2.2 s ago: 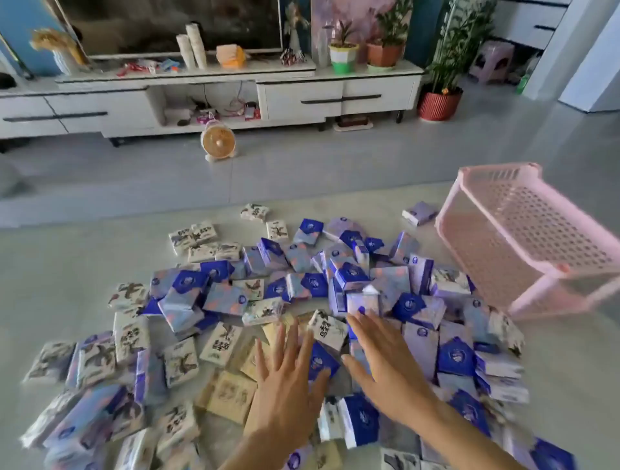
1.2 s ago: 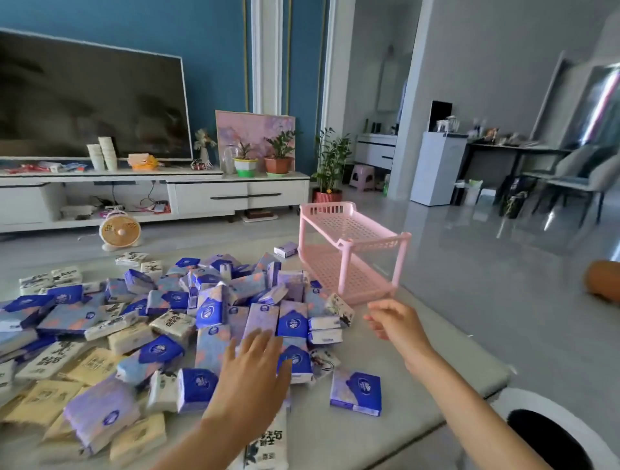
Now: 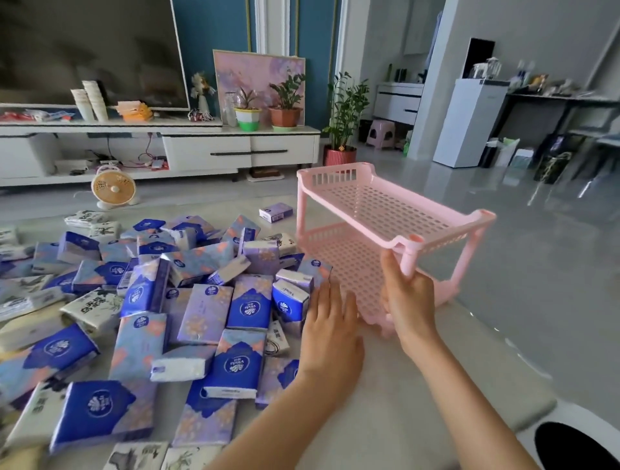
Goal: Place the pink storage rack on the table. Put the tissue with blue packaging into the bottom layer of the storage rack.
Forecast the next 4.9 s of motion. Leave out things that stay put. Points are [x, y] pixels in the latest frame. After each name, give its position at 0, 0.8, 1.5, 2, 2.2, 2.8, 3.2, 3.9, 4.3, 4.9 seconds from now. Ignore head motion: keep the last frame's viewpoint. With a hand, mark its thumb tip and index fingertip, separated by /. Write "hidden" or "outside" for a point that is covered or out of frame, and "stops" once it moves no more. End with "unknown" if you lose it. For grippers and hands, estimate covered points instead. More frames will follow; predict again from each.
pink two-tier storage rack: [383, 242] [407, 258] [410, 260] [399, 278] stops
blue and lavender tissue pack: [278, 380] [278, 387] [279, 393] [279, 393] [279, 393] [259, 396] [280, 390] [378, 298] [351, 297] [349, 293]
blue and lavender tissue pack: [206, 412] [206, 412] [206, 412] [206, 412] [206, 412] [194, 389] [250, 344] [316, 292] stops
blue tissue pack with orange flowers: [235, 363] [235, 363] [198, 372] [131, 407] stops
blue and lavender tissue pack: [290, 300] [267, 307] [224, 327] [169, 342] stops
lavender floral tissue pack: [294, 281] [278, 287] [233, 300] [190, 317] stops
white ink-print tissue pack: [328, 302] [330, 315] hidden hidden hidden [235, 352] stops
left hand: [355, 369]/[340, 320] [321, 371]/[319, 319] [305, 313]/[297, 283] [262, 318]/[256, 293] [263, 307]/[264, 292] outside/[235, 434] [228, 421]/[220, 361] [342, 327]/[345, 275] [345, 342]/[344, 336] [346, 344]/[346, 349]
right hand: [385, 248]/[389, 286] [441, 266]/[451, 260] [497, 253]/[520, 229] [520, 251]/[510, 227] [528, 249]/[500, 237] [256, 434]/[238, 362] [295, 423]/[282, 358] [363, 308]/[377, 296] [354, 312]/[353, 290] [364, 318]/[351, 290]

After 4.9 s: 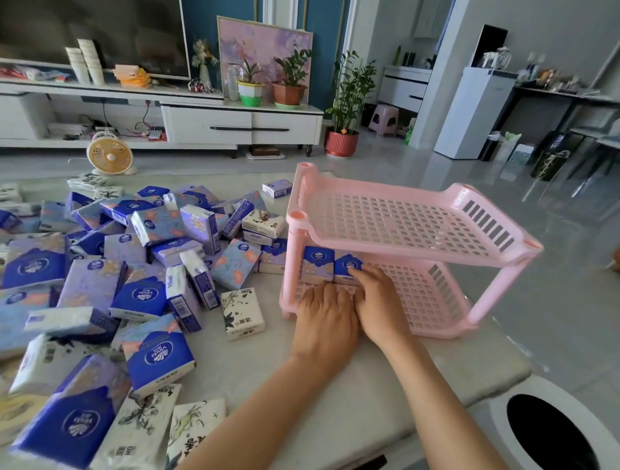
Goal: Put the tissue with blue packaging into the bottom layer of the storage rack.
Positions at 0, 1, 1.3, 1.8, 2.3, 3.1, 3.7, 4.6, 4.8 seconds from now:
blue and lavender tissue pack: [73, 412] [73, 412] [74, 412] [76, 412] [158, 391] [400, 278] [381, 275] stops
blue tissue pack with orange flowers: [157, 354] [157, 354] [157, 354] [148, 355] [255, 350] [421, 292] [402, 275] [412, 275] [413, 278]
left hand: [344, 311]/[343, 317] [324, 326]/[329, 316] [112, 417]/[97, 366] [73, 429]/[40, 404] [123, 362]/[96, 345] [386, 277]/[376, 272] [373, 304]/[359, 285] [373, 299]/[348, 276] [365, 295]/[336, 267]
right hand: [361, 290]/[350, 264] [352, 304]/[338, 299] [201, 365]/[208, 345] [118, 381]/[167, 317] [261, 337]/[260, 320] [402, 272]/[397, 270] [417, 256]/[432, 264] [377, 294]/[379, 262] [377, 296]/[383, 269]

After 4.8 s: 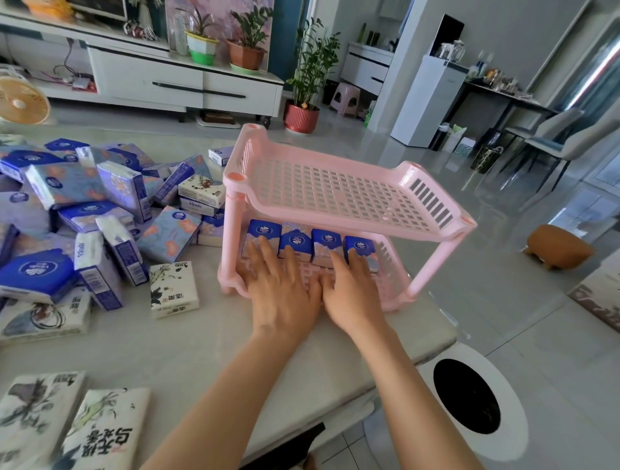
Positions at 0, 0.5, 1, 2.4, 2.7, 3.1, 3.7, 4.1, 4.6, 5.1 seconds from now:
blue and lavender tissue pack: [97, 269] [97, 269] [97, 269] [102, 246] [113, 244] [176, 250] [297, 279] [282, 273] [267, 264] [267, 262]
lavender floral tissue pack: [122, 249] [122, 249] [122, 249] [133, 228] [135, 225] [225, 258] [334, 269] [314, 270] [304, 267] [302, 268]
left hand: [312, 269]/[284, 240] [312, 272]/[292, 241] [313, 272]/[294, 241] [88, 268]/[32, 239] [113, 264]/[90, 247] [179, 250]/[161, 230] [283, 293]/[300, 266] [277, 294]/[279, 286] [285, 306]/[282, 303] [279, 305]/[276, 294]
right hand: [325, 270]/[332, 243] [336, 269]/[336, 249] [332, 273]/[332, 255] [122, 256]/[104, 208] [129, 232]/[120, 229] [211, 252]/[207, 210] [342, 262]/[346, 262] [330, 266]/[328, 268] [298, 280]/[303, 260] [297, 274]/[306, 251]

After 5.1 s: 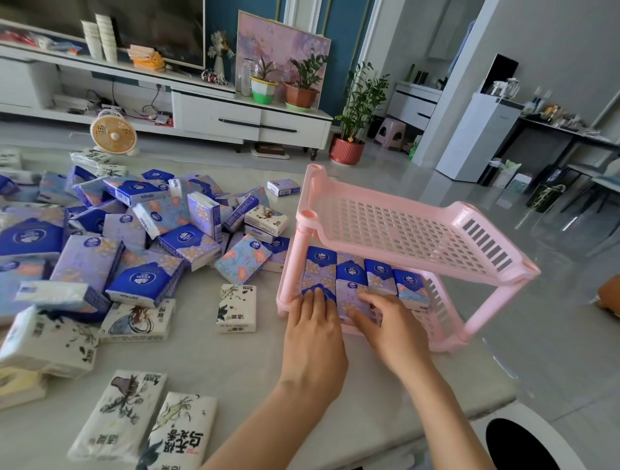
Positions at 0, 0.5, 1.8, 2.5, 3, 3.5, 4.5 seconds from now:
blue and lavender tissue pack: [143, 277] [143, 277] [149, 268] [396, 297] [390, 311] [384, 307] [384, 307]
blue tissue pack with orange flowers: [60, 296] [60, 296] [48, 270] [348, 348] [370, 334] [418, 316] [414, 307]
left hand: [330, 334]/[325, 323] [305, 317]/[339, 316] [80, 255]/[68, 246] [336, 318]/[333, 333] [348, 326]/[353, 329] [394, 332]/[401, 337] [384, 366]/[378, 341]
right hand: [347, 305]/[356, 284] [363, 283]/[344, 276] [100, 283]/[141, 226] [376, 306]/[391, 275] [410, 313]/[399, 294] [428, 312]/[434, 301] [400, 308]/[413, 314]

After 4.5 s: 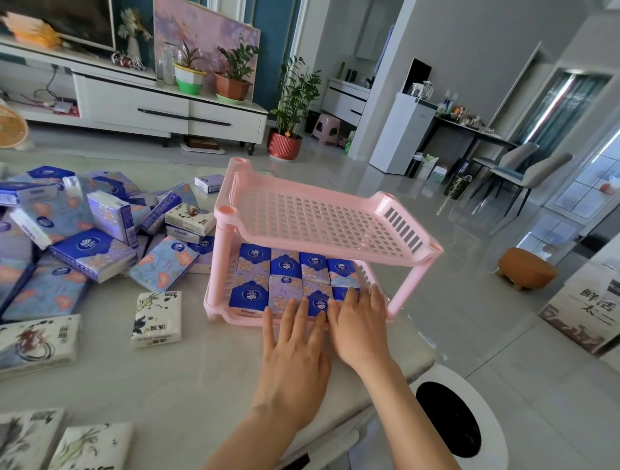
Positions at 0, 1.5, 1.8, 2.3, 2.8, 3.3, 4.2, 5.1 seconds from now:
lavender floral tissue pack: outside outside outside outside outside outside outside [288, 269]
lavender floral tissue pack: outside outside outside outside outside outside [8, 318] [314, 267]
left hand: [319, 354]/[314, 330] [311, 350]/[314, 323] [278, 373]/[302, 338] outside/[53, 416] outside outside outside [295, 277]/[281, 256]
right hand: [332, 296]/[346, 300] [320, 310]/[322, 302] [296, 330]/[280, 334] [108, 350]/[93, 309] outside outside [26, 306]/[43, 297] [324, 268]/[325, 255]

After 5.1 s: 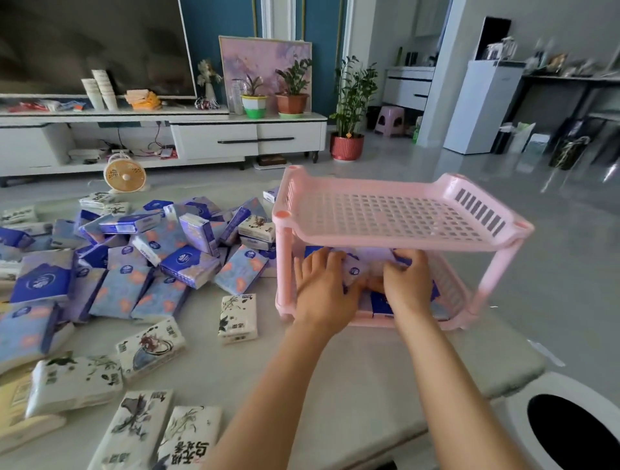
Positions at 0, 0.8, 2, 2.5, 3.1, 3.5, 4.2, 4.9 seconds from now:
lavender floral tissue pack: [351, 266] [321, 255] stops
lavender floral tissue pack: [380, 264] [354, 257] stops
blue and lavender tissue pack: [190, 265] [190, 265] [190, 265] [183, 264] [186, 274] [199, 287] [282, 333] [412, 258]
blue and lavender tissue pack: [44, 277] [44, 277] [44, 277] [44, 277] [44, 277] [50, 269] [179, 323] [369, 310]
left hand: [359, 274]/[344, 254] [338, 280]/[322, 253] [128, 318]/[141, 282] [98, 407]/[40, 341] [58, 366]/[69, 308] [75, 269]/[8, 255] [187, 330]/[170, 297] [368, 308]/[345, 291]
right hand: [390, 263]/[391, 249] [358, 261]/[352, 253] [150, 325]/[134, 331] [187, 275]/[196, 244] [178, 286]/[199, 256] [177, 296]/[209, 268] [272, 365]/[282, 317] [402, 258]/[430, 239]

